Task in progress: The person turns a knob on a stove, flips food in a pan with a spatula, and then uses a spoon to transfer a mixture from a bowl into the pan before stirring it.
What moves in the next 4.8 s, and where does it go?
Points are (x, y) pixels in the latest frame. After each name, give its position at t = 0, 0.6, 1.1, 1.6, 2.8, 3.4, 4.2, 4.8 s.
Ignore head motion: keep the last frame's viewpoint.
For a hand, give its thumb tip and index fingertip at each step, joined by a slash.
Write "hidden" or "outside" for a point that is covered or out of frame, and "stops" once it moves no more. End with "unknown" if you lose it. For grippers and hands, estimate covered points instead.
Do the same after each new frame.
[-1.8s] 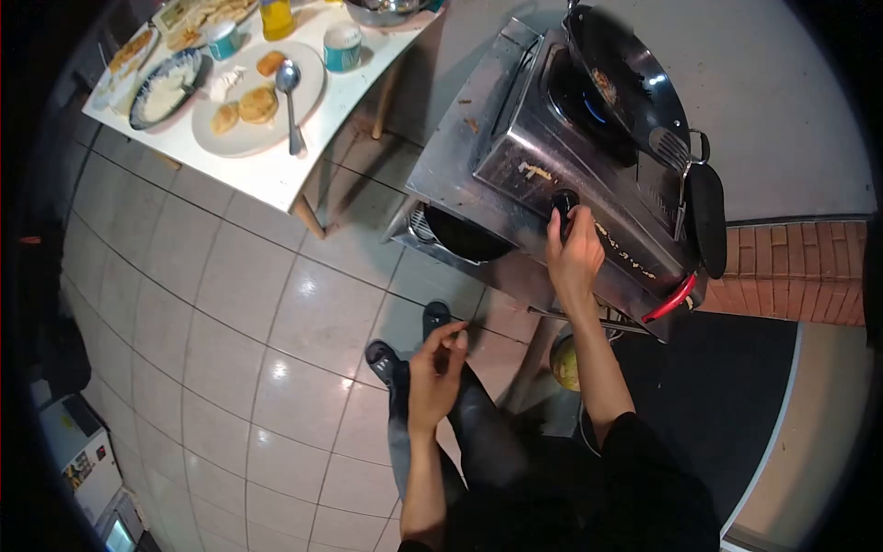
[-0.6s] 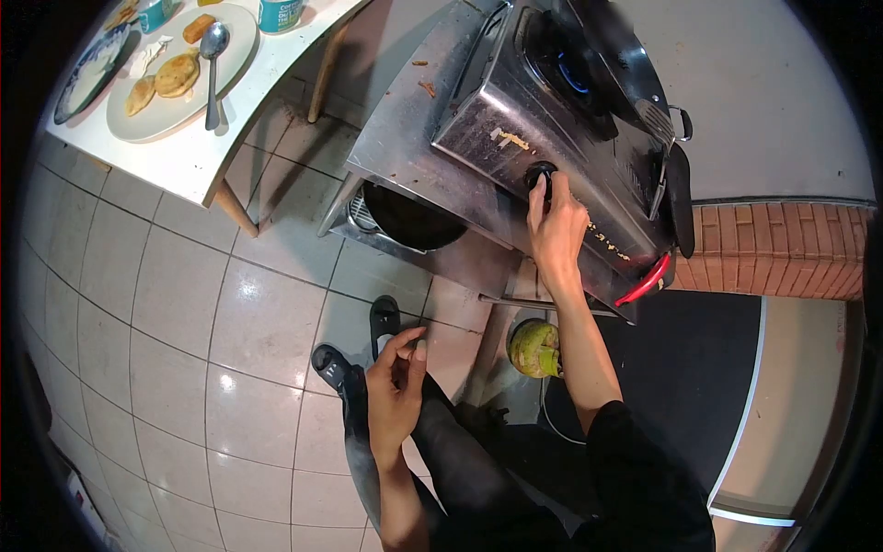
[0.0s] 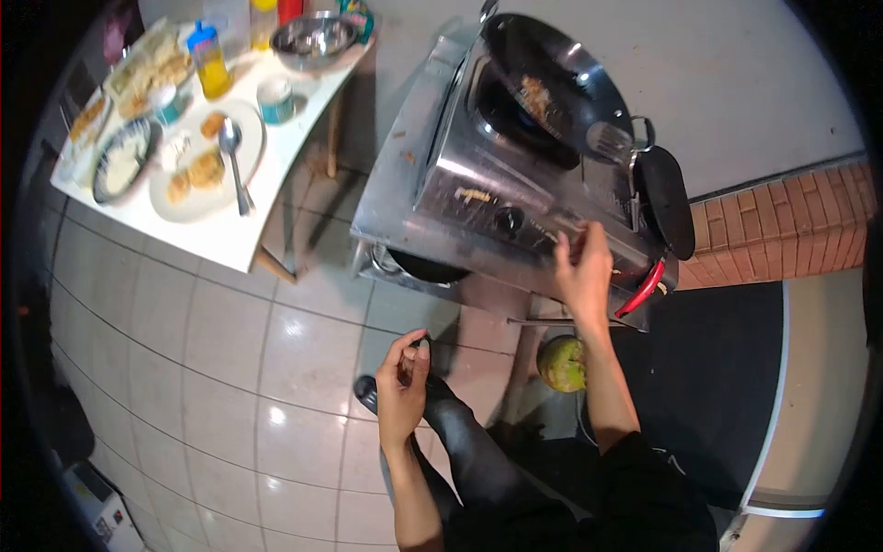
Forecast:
slotted metal spatula: (628, 160) (606, 170) (653, 161) (655, 125) (625, 83) (639, 84) (608, 74) (595, 73)
browned fried food: (535, 98) (535, 98) (535, 98) (535, 98) (543, 81) (533, 59) (532, 58) (520, 60)
left hand: (427, 346)/(425, 331) (467, 68)/(462, 65) outside (478, 0)/(461, 2) outside/(474, 6) outside/(478, 3) outside/(476, 6) outside/(483, 4)
right hand: (564, 234)/(580, 225) (631, 208)/(636, 201) (681, 211)/(686, 193) (693, 130)/(690, 136) (669, 96)/(662, 104) (676, 95)/(671, 100) (641, 72)/(640, 81) (636, 72)/(632, 84)

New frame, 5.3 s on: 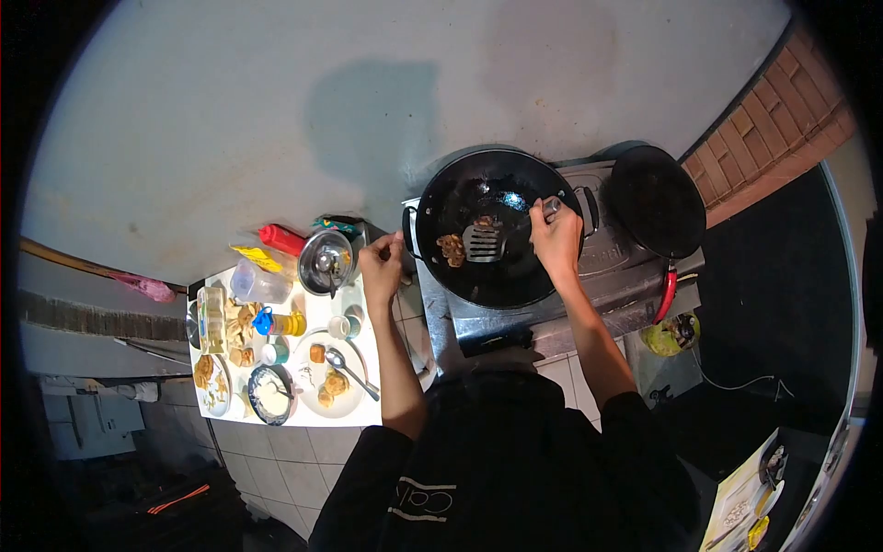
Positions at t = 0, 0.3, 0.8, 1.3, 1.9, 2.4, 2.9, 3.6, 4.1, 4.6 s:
slotted metal spatula: (506, 235) (502, 235) (492, 229) (497, 228) (496, 235) (517, 243) (494, 251) (494, 242) (540, 235) (556, 236)
browned fried food: (451, 250) (450, 249) (440, 240) (443, 229) (440, 235) (468, 241) (453, 248) (444, 235) (488, 226) (515, 231)
right hand: (535, 201)/(541, 218) (534, 193)/(537, 214) (524, 197)/(523, 218) (540, 200)/(534, 219) (539, 205)/(532, 219) (551, 228)/(545, 241) (516, 246)/(516, 253) (533, 225)/(527, 235) (583, 224)/(571, 228) (579, 226)/(574, 231)

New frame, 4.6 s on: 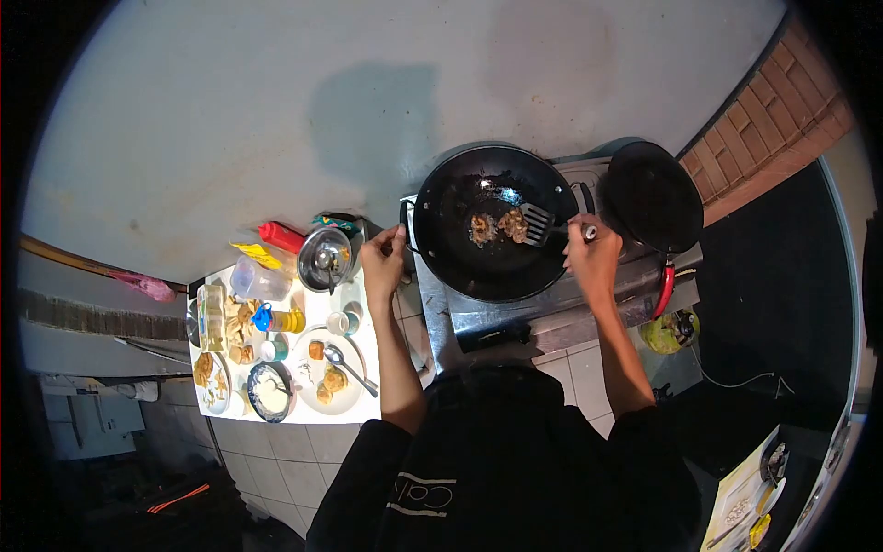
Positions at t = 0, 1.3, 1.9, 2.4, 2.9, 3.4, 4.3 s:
slotted metal spatula: (552, 229) (492, 217) (494, 217) (495, 209) (484, 213) stops
browned fried food: (512, 225) (448, 215) (448, 211) (451, 205) (437, 210) stops
right hand: (575, 218)/(570, 224) (531, 194)/(520, 202) (539, 196)/(527, 202) (532, 190)/(523, 197) (531, 189)/(519, 198) (534, 191)/(523, 199) (535, 195)/(523, 202)

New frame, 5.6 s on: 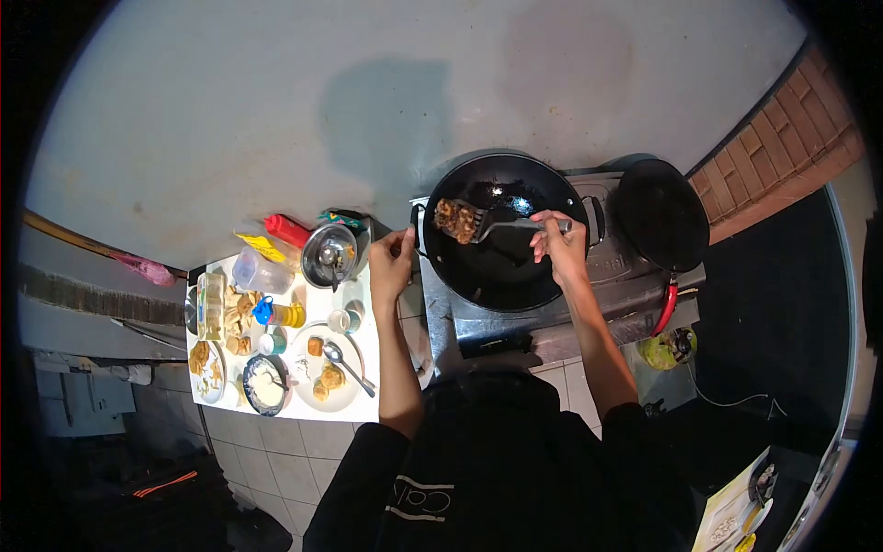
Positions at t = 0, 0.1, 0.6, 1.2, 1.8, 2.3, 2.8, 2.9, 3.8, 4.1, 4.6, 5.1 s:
slotted metal spatula: (495, 225) (493, 224) (495, 226) (501, 231) (503, 222) (496, 219) (501, 222) (504, 222) (562, 277) (566, 278) (571, 280) (574, 280)
browned fried food: (455, 219) (454, 216) (457, 215) (462, 223) (465, 219) (457, 215) (459, 213) (463, 213) (532, 253) (537, 255) stops
right hand: (545, 210)/(534, 215) (545, 212)/(533, 218) (547, 217)/(534, 221) (549, 218)/(537, 226) (540, 207)/(530, 216) (542, 203)/(530, 212) (555, 210)/(542, 217) (560, 212)/(547, 219) (608, 291)/(593, 292) (603, 287)/(590, 287) (601, 283)/(590, 283) (595, 291)/(597, 276)

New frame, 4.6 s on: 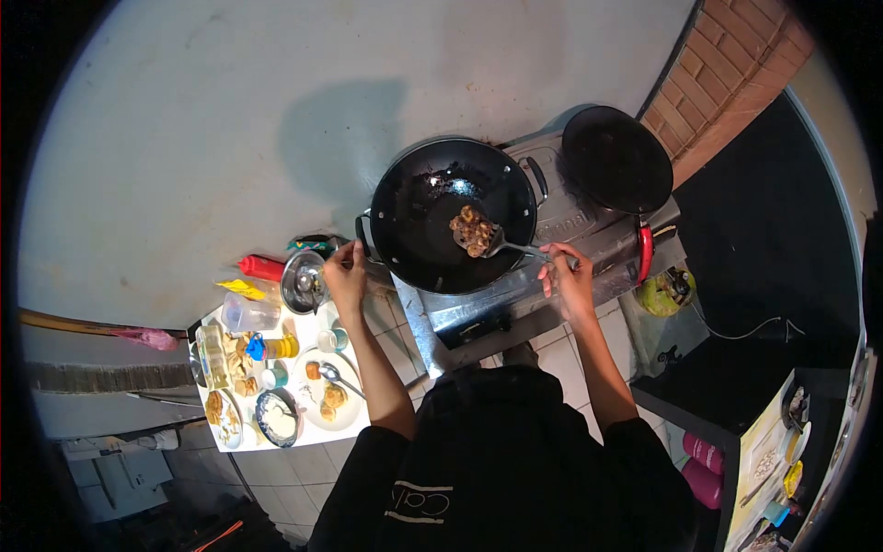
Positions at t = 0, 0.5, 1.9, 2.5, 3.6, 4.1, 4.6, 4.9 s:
slotted metal spatula: (508, 246) (509, 245) (491, 231) stops
square black bowl of batter mixture: hidden hidden (792, 406) (792, 406) (788, 415) (706, 418) (612, 398) (604, 324)
metal mixing spoon: hidden hidden hidden (800, 432) (802, 436) (751, 449) (686, 443) (695, 345)
left hand: (360, 238)/(356, 239) (359, 235)/(353, 237) (683, 409)/(684, 402) (759, 445)/(761, 433) (786, 396)/(779, 383) (688, 421)/(694, 398) (567, 416)/(580, 381) (557, 335)/(566, 299)
right hand: (555, 243)/(545, 245) (550, 252)/(549, 237) (712, 447)/(708, 441) (774, 460)/(772, 456) (798, 430)/(794, 422) (748, 423)/(743, 420) (686, 407)/(681, 402) (694, 328)/(686, 321)

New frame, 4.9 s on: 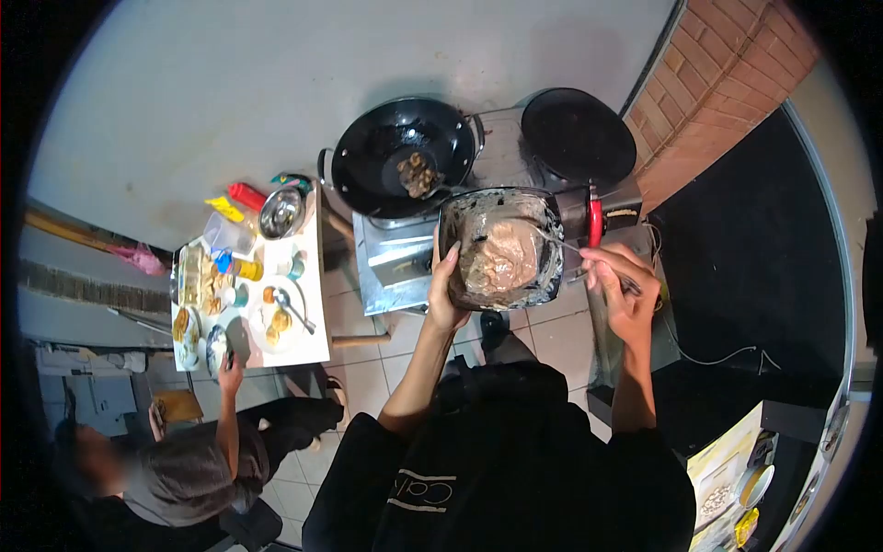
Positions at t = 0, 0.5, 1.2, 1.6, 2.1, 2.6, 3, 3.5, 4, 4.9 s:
square black bowl of batter mixture: (499, 248) (462, 186) (387, 167) (385, 164) (401, 160) (408, 156) (404, 169) (363, 184) (333, 185) (356, 180)
metal mixing spoon: (563, 243) (490, 147) (346, 133) (363, 118) (394, 143) (403, 153) (400, 166) (343, 168) (312, 173) (365, 141)
left hand: (445, 245)/(467, 222) (411, 186)/(440, 167) (340, 166)/(368, 147) (338, 165)/(363, 144) (356, 163)/(384, 146) (360, 158)/(382, 146) (361, 172)/(382, 164) (328, 190)/(345, 174) (301, 197)/(324, 180) (324, 194)/(328, 175)
right hand: (595, 260)/(584, 249) (538, 180)/(525, 166) (424, 189)/(407, 162) (443, 162)/(432, 146) (456, 178)/(440, 157) (467, 179)/(457, 184) (454, 167)/(445, 179) (408, 157)/(402, 171) (376, 191)/(375, 187) (426, 126)/(413, 145)

